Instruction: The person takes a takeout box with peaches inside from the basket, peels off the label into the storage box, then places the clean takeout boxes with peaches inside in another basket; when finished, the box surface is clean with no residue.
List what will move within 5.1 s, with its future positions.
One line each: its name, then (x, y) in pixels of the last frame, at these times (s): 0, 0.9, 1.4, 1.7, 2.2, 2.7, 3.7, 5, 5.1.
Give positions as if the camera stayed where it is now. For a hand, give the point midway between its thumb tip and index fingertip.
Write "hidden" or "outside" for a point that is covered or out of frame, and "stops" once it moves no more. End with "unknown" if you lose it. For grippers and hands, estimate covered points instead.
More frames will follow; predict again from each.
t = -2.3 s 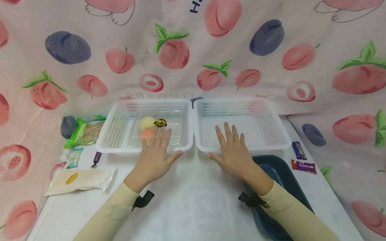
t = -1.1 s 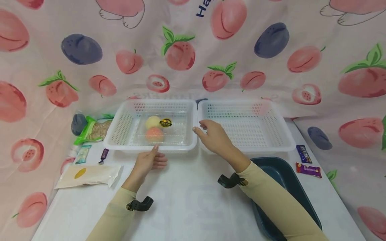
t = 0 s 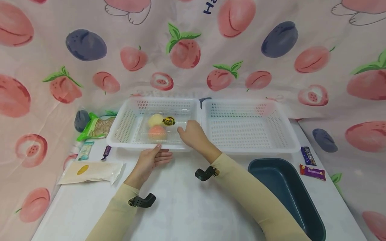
clear plastic takeout box with peaches: (166, 127) (162, 126) (161, 126) (160, 126) (160, 124) (165, 114) (188, 127) (208, 182) (208, 185)
round black and yellow label: (169, 121) (164, 120) (163, 120) (162, 120) (161, 118) (167, 109) (194, 122) (212, 175) (212, 178)
right hand: (183, 129) (184, 124) (182, 128) (182, 129) (181, 122) (191, 116) (224, 133) (242, 185) (242, 188)

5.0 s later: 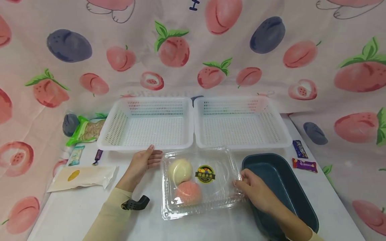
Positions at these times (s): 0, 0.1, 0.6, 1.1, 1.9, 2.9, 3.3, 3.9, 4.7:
left hand: (159, 149) (159, 149) (159, 149) (159, 148) (160, 149) (149, 157) (160, 172) (172, 181) (176, 182)
right hand: (235, 182) (236, 185) (237, 190) (235, 191) (236, 187) (243, 153) (225, 153) (208, 169) (210, 176)

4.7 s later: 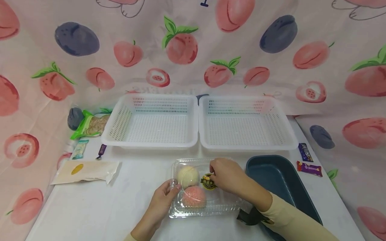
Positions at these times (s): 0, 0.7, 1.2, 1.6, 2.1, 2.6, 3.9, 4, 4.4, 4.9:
round black and yellow label: (209, 181) (208, 181) (208, 181) (207, 181) (205, 176) (216, 168) (265, 168) (266, 171) (267, 184) (265, 189)
right hand: (214, 176) (214, 175) (214, 175) (213, 174) (211, 171) (221, 163) (270, 164) (271, 166) (270, 177) (267, 182)

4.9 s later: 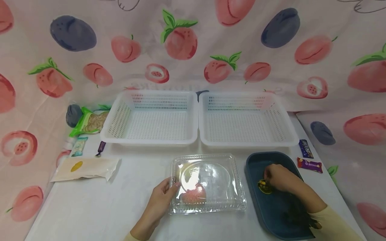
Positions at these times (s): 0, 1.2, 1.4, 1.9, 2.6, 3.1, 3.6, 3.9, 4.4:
left hand: (179, 179) (179, 179) (179, 179) (179, 179) (179, 179) (179, 179) (179, 181) (179, 181) (173, 174)
right hand: (267, 179) (265, 181) (265, 183) (261, 176) (290, 124) (298, 134) (295, 134) stops

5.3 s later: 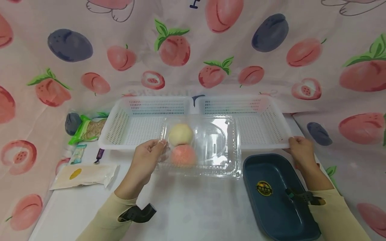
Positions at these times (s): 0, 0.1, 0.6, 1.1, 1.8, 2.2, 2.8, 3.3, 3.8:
clear plastic takeout box with peaches: (201, 146) (203, 143) (218, 129) (229, 122) (234, 121) (234, 123) stops
left hand: (166, 141) (169, 138) (184, 124) (196, 118) (206, 115) (206, 117) (212, 119) stops

